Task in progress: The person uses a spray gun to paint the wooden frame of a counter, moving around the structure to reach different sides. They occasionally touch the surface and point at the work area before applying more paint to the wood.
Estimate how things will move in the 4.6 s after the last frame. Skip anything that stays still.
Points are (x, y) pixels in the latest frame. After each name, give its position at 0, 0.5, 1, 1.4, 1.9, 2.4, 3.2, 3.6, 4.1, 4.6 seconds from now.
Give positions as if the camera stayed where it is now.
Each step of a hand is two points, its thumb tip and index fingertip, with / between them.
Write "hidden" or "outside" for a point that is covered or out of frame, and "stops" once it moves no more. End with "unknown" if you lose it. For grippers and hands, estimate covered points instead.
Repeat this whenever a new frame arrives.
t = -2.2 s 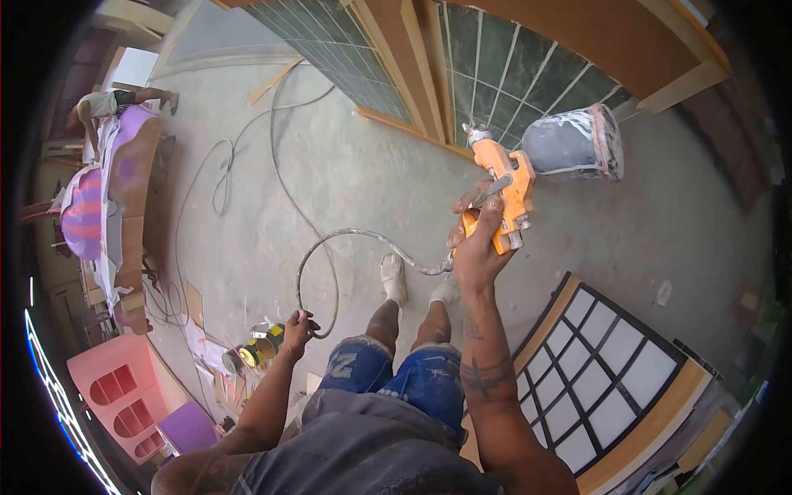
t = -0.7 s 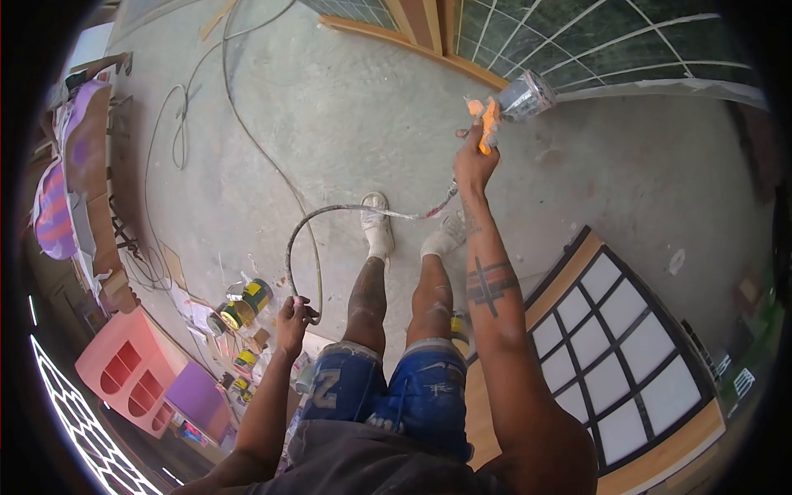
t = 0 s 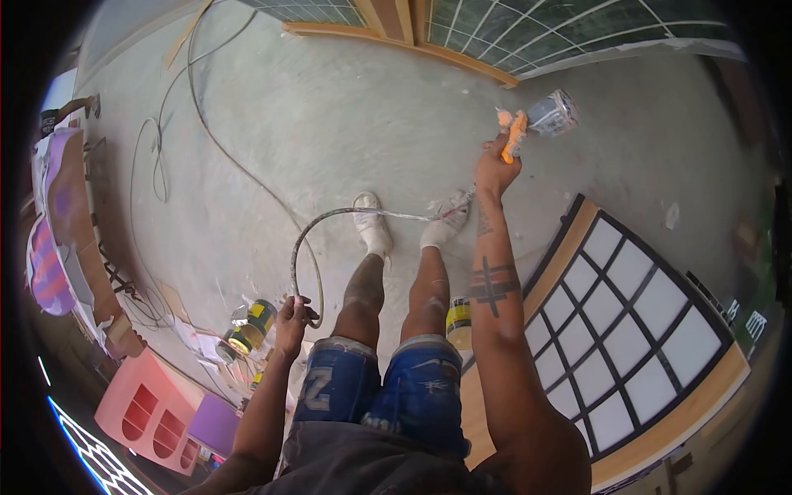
orange spray gun with paint cup: (521, 124) (549, 147) (482, 116) (638, 261) hidden hidden hidden hidden hidden hidden
long grey air hose: (328, 214) (323, 206) (299, 208) (317, 251) (462, 248) (489, 292) (509, 275) (504, 289) (502, 282) (513, 272)
left hand: (300, 298)/(309, 303) (291, 285)/(302, 292) (273, 293)/(282, 298) (265, 301)/(274, 305) (381, 307)/(383, 307) (434, 382)/(439, 376) (455, 379)/(454, 371) (447, 382)/(450, 377) (444, 380)/(448, 373) (455, 379)/(455, 372)
right hand: (501, 134)/(495, 136) (529, 149)/(517, 152) (455, 136)/(439, 146) (602, 290)/(572, 288) unknown

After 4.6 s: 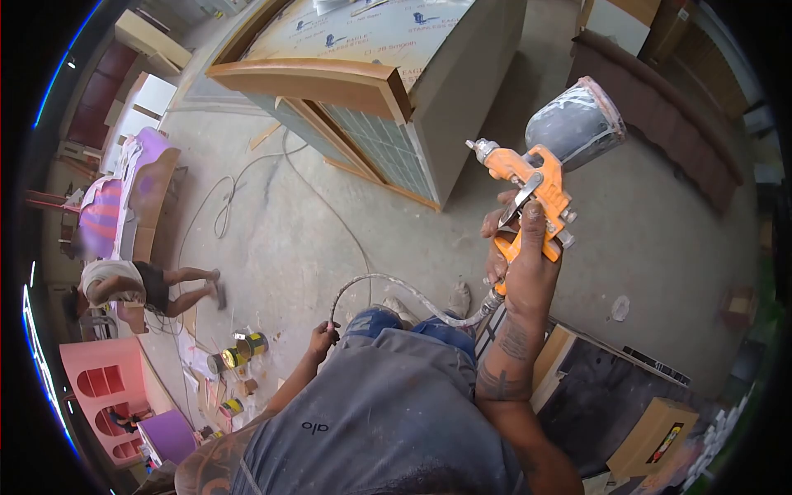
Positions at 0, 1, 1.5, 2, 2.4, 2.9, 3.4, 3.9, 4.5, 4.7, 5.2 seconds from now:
orange spray gun with paint cup: (544, 173) (535, 191) (541, 185) (536, 180) (505, 224) (297, 218) (215, 245) (181, 231) (217, 336) (246, 358) (267, 363)
long grey air hose: (372, 275) (372, 282) (372, 280) (372, 275) (367, 295) (329, 289) (298, 304) (238, 305) (276, 340) (276, 380) (314, 396)
left hand: (335, 323)/(339, 327) (333, 326)/(337, 331) (332, 326)/(337, 331) (334, 324)/(339, 328) (333, 328)/(339, 331) (310, 341)/(316, 342) (302, 352)/(306, 356) (249, 338)/(261, 335) (291, 355)/(303, 350) (268, 385)/(272, 376) (291, 367)/(292, 358)
right hand: (540, 201)/(505, 202) (532, 218)/(505, 214) (534, 215)/(505, 216) (533, 211)/(500, 209) (499, 246)/(485, 233) (288, 253)/(296, 230) (223, 263)/(215, 252) (187, 238)/(189, 238) (221, 335)/(221, 334) (249, 358)/(248, 359) (272, 366)/(275, 365)

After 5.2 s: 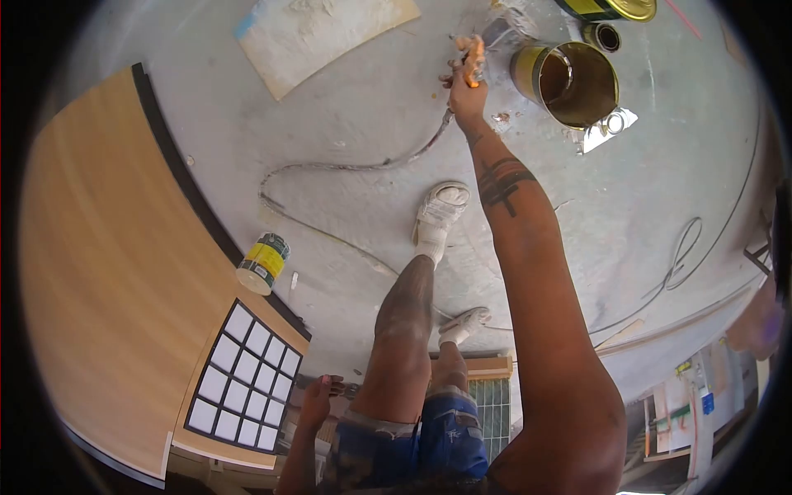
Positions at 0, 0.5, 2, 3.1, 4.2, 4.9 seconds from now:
long grey air hose: (278, 171) (277, 163) outside stops
left hand: (326, 375)/(341, 381) (320, 361)/(338, 364) outside (576, 442)/(577, 440) (545, 439)/(545, 437) (561, 442)/(562, 436)
right hand: (455, 62)/(453, 62) (456, 94)/(478, 84) outside (522, 444)/(523, 441) (566, 439)/(566, 432) (552, 423)/(556, 418)

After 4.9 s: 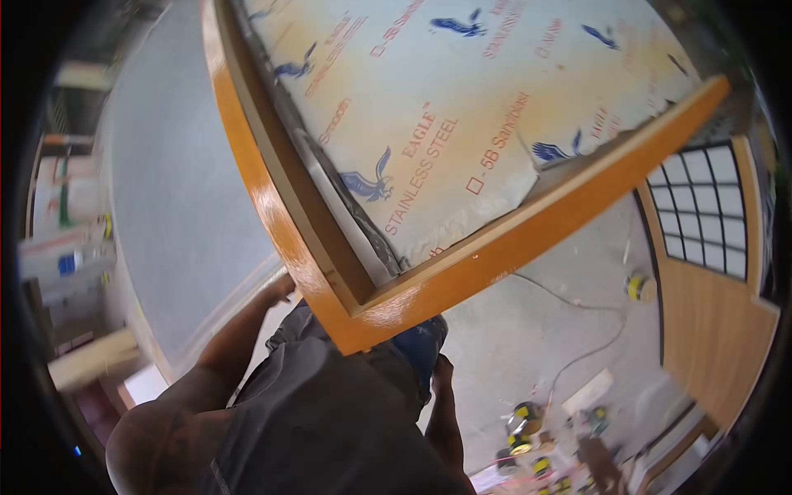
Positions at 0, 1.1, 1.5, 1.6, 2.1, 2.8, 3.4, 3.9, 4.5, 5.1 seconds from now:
left hand: (301, 278)/(307, 277) (354, 343)/(353, 335) (317, 332)/(318, 330) (303, 326)/(305, 328) (387, 328)/(380, 323) (416, 320)/(399, 305) (424, 316)/(401, 297) (429, 313)/(407, 286) (430, 308)/(411, 289) (437, 310)/(427, 297)
right hand: (437, 356)/(431, 353) (490, 338)/(486, 335) (488, 342)/(485, 340) (493, 329)/(489, 327) (466, 322)/(473, 308) (471, 310)/(483, 294) (466, 308)/(478, 290) (472, 310)/(480, 287) (472, 305)/(480, 288) (486, 300)/(492, 287)

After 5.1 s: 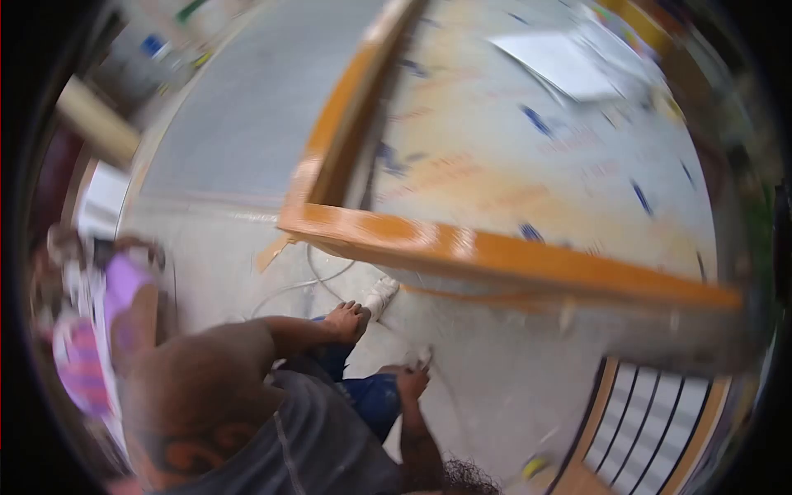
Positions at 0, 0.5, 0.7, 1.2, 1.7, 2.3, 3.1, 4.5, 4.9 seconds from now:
long grey air hose: (450, 402) (450, 402) (450, 402) (450, 402) outside outside (385, 483) outside (387, 486)
left hand: (361, 336)/(362, 322) (397, 373)/(394, 367) (398, 380)/(392, 373) (390, 425)/(387, 422) (373, 493)/(369, 486) outside (416, 475)/(431, 461) (384, 477)/(416, 442) (403, 478)/(425, 456)
right hand: (404, 366)/(417, 362) (377, 467)/(380, 466) (339, 472)/(341, 472) (385, 493)/(383, 485) outside outside (381, 469)/(389, 440) (416, 444)/(414, 416) (418, 444)/(412, 412)

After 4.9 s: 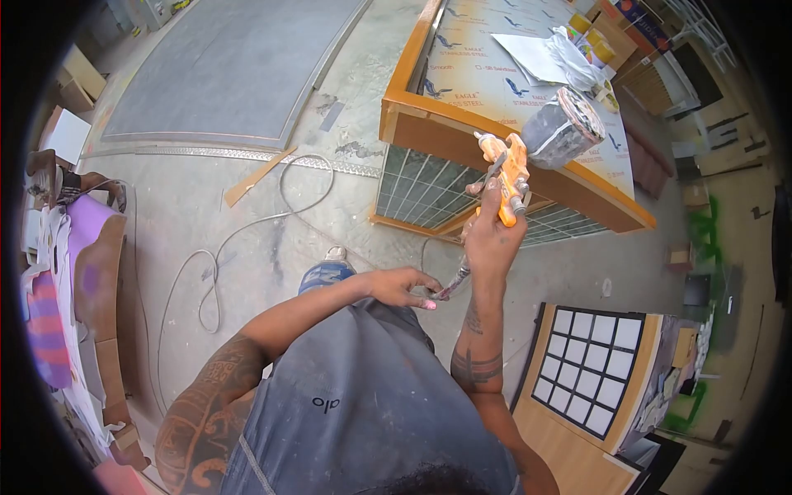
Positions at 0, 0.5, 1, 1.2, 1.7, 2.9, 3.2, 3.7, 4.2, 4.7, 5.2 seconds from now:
orange spray gun with paint cup: (519, 157) (523, 158) (533, 167) (535, 167) (533, 152) (542, 150) (542, 152) (540, 157) (539, 155) (535, 156) (542, 157)
left hand: (433, 310)/(443, 297) (435, 311)/(442, 298) (419, 271)/(422, 270) (435, 151)/(423, 146) (466, 104)/(470, 86) (470, 112)/(478, 90) stops
right hand: (492, 187)/(479, 184) (493, 190)/(481, 189) (503, 200)/(488, 201) (503, 202)/(486, 203) (504, 194)/(487, 196) (513, 198)/(497, 201) (514, 199)/(498, 201) (509, 204)/(494, 205) stops

